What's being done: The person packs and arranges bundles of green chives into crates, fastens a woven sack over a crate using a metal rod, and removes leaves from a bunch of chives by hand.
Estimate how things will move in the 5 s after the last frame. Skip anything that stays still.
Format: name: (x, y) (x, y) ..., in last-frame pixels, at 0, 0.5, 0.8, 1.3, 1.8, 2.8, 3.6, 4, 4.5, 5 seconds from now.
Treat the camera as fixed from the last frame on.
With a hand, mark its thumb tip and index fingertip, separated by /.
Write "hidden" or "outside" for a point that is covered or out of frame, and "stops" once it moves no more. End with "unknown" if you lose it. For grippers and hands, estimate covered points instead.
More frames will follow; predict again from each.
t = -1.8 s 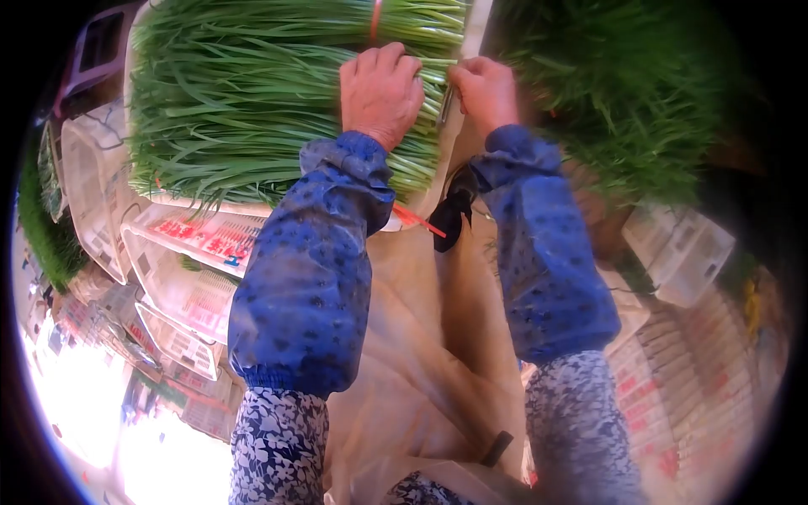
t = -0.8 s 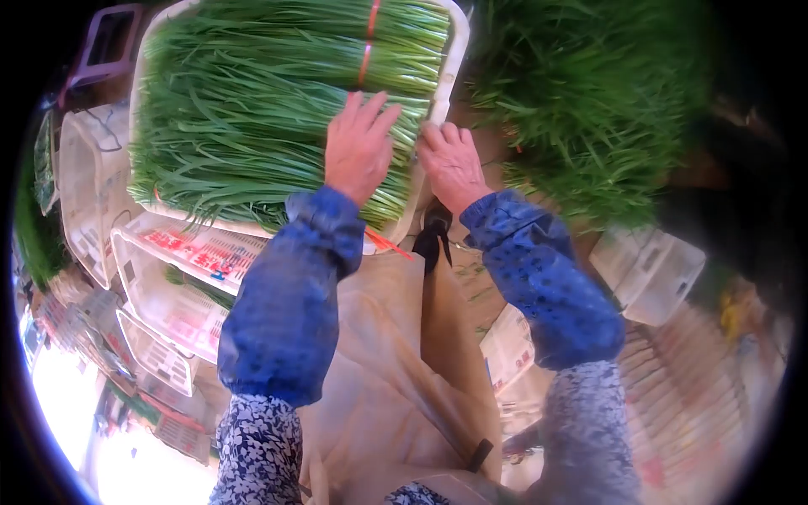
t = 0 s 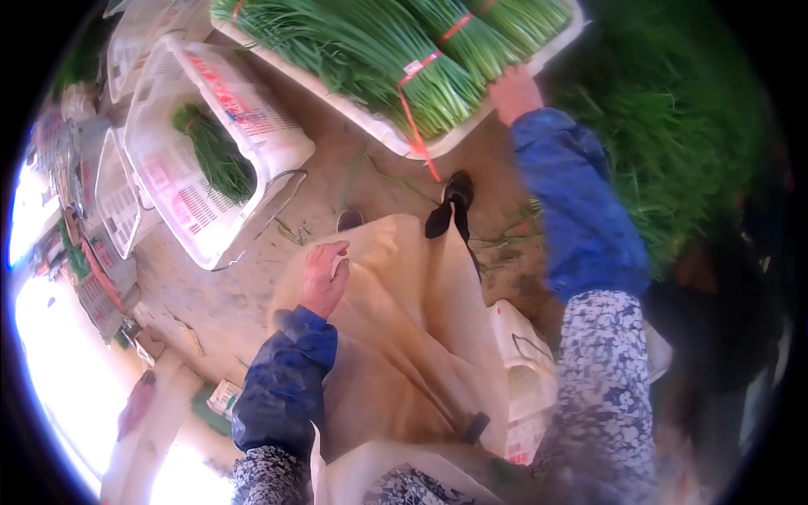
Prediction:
white crate full of chive bundles: (404, 50) (383, 101) (390, 84) (402, 114) (411, 177) (424, 225) (337, 312) (342, 319) (300, 335) (295, 331)
left hand: (342, 265)/(345, 246) (266, 255)/(265, 242) (240, 288)/(221, 267) (237, 275)/(212, 256) (228, 270)/(208, 251) (221, 313)/(221, 299) (211, 317)/(213, 307) (267, 306)/(267, 292) (229, 331)/(230, 319) (222, 353)/(230, 340)
right hand: (499, 95)/(500, 97) (433, 191)/(434, 189) (425, 213)/(425, 211) (422, 203)/(428, 197) (400, 282)/(407, 279) (386, 300)/(390, 295) (284, 345)/(287, 342) (291, 350)/(291, 348) (254, 364)/(255, 360) (241, 367)/(246, 363)

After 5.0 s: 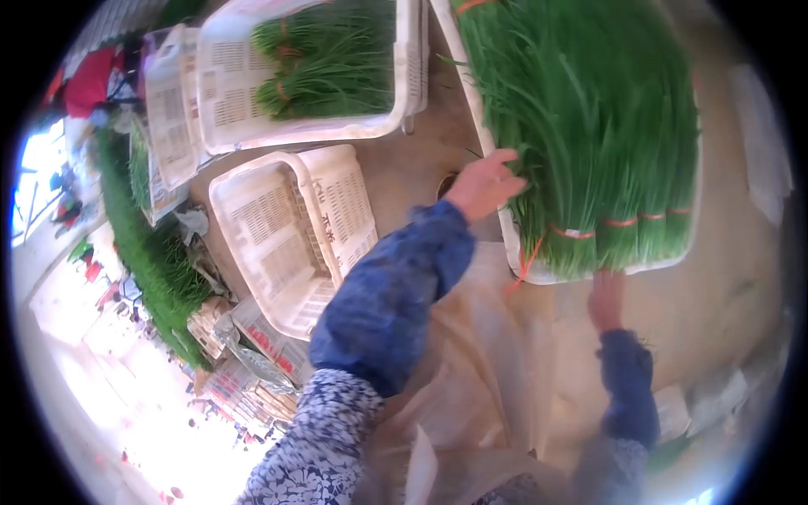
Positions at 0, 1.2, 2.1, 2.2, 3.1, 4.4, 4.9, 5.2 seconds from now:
white crate full of chive bundles: (581, 133) (566, 122) stops
white crate with a few chive bundles: (313, 66) (287, 15) outside outside outside stops
left hand: (522, 190)/(509, 161) (286, 80)/(302, 71) (267, 23)/(278, 23) (265, 12)/(275, 14) outside (634, 147)/(660, 140) (637, 144)/(661, 134) unknown
right hand: (596, 289)/(595, 269) (378, 12)/(395, 15) outside outside (461, 74)/(490, 65) (621, 189)/(626, 182) (692, 153)/(695, 152) (683, 150)/(688, 146)

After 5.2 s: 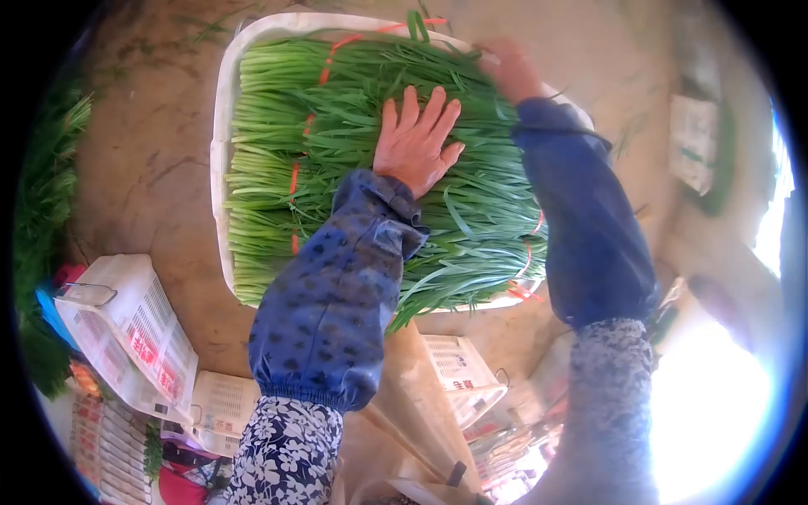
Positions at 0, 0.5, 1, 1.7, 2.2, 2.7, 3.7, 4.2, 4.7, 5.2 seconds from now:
right hand: (479, 57)/(476, 42) (486, 31)/(481, 35) (460, 31)/(454, 5) (467, 105)/(469, 92) (469, 107)/(470, 97) (519, 100)/(522, 89) (487, 150)/(485, 130) (217, 406)/(207, 395) (120, 243)/(105, 237) (88, 293)/(97, 273)

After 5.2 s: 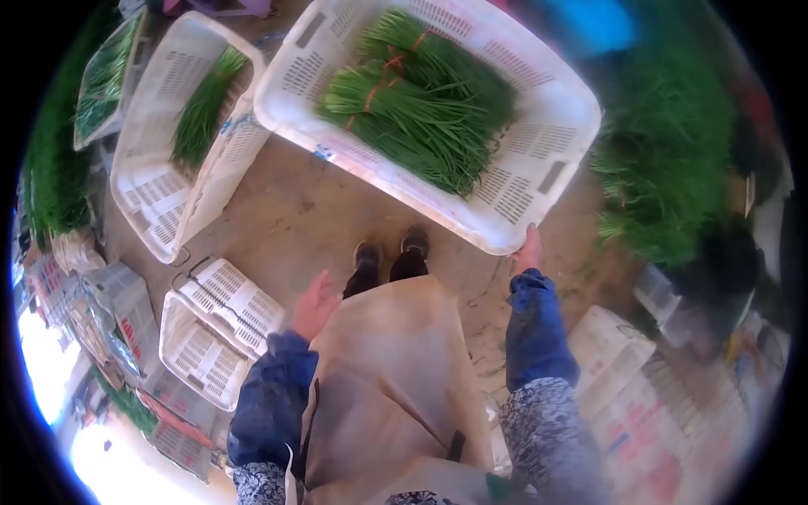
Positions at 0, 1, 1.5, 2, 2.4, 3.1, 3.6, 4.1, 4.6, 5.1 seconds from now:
white crate with a few chive bundles: (427, 114) (449, 101) (421, 141) (408, 111) (392, 123) (450, 168) stops
left hand: (339, 301)/(328, 273) (458, 222)/(450, 215) (416, 268)/(394, 265) (502, 83)/(473, 75) (500, 89)/(477, 85) unknown
right hand: (527, 224)/(520, 230) (584, 132)/(600, 111) (556, 188)/(575, 173) (589, 199)/(581, 197) (596, 63)/(583, 56) outside outside unknown

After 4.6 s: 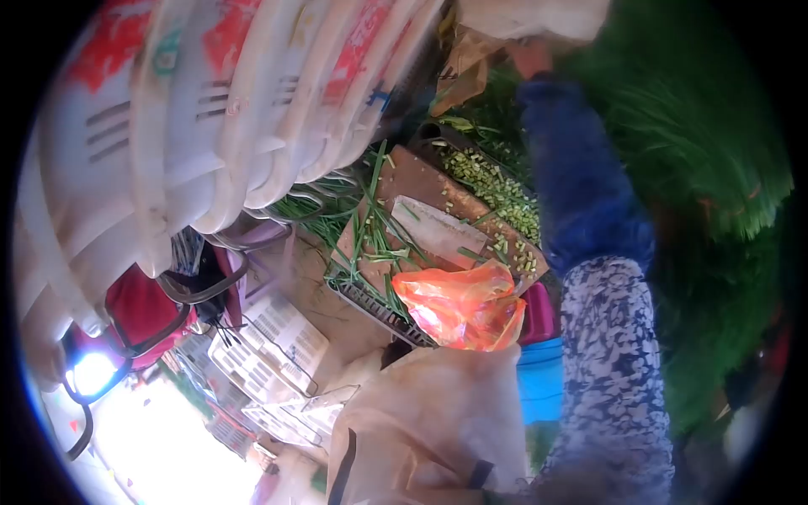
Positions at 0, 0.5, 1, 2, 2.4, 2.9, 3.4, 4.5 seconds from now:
pale green woven sack: (530, 18) (533, 13) outside hidden outside outside outside outside
right hand: (500, 48)/(513, 40) (506, 52)/(514, 43) outside unknown

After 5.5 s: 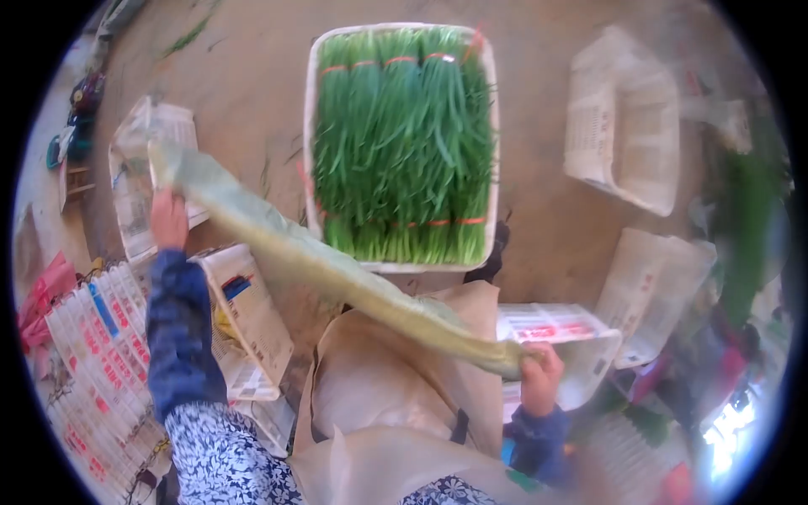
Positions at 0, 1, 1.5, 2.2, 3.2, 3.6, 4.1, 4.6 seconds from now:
pale green woven sack: (335, 271) (544, 251) (481, 105) hidden (418, 90) (431, 30) (451, 32) (410, 37)
bent metal rod handle: hidden hidden hidden hidden (468, 28) (459, 20) (433, 13) (403, 7)
left hand: (176, 215)/(175, 204) (424, 451)/(429, 450) (380, 344)/(383, 344) unknown
right hand: (529, 353)/(527, 345) (650, 149)/(646, 151) outside unknown

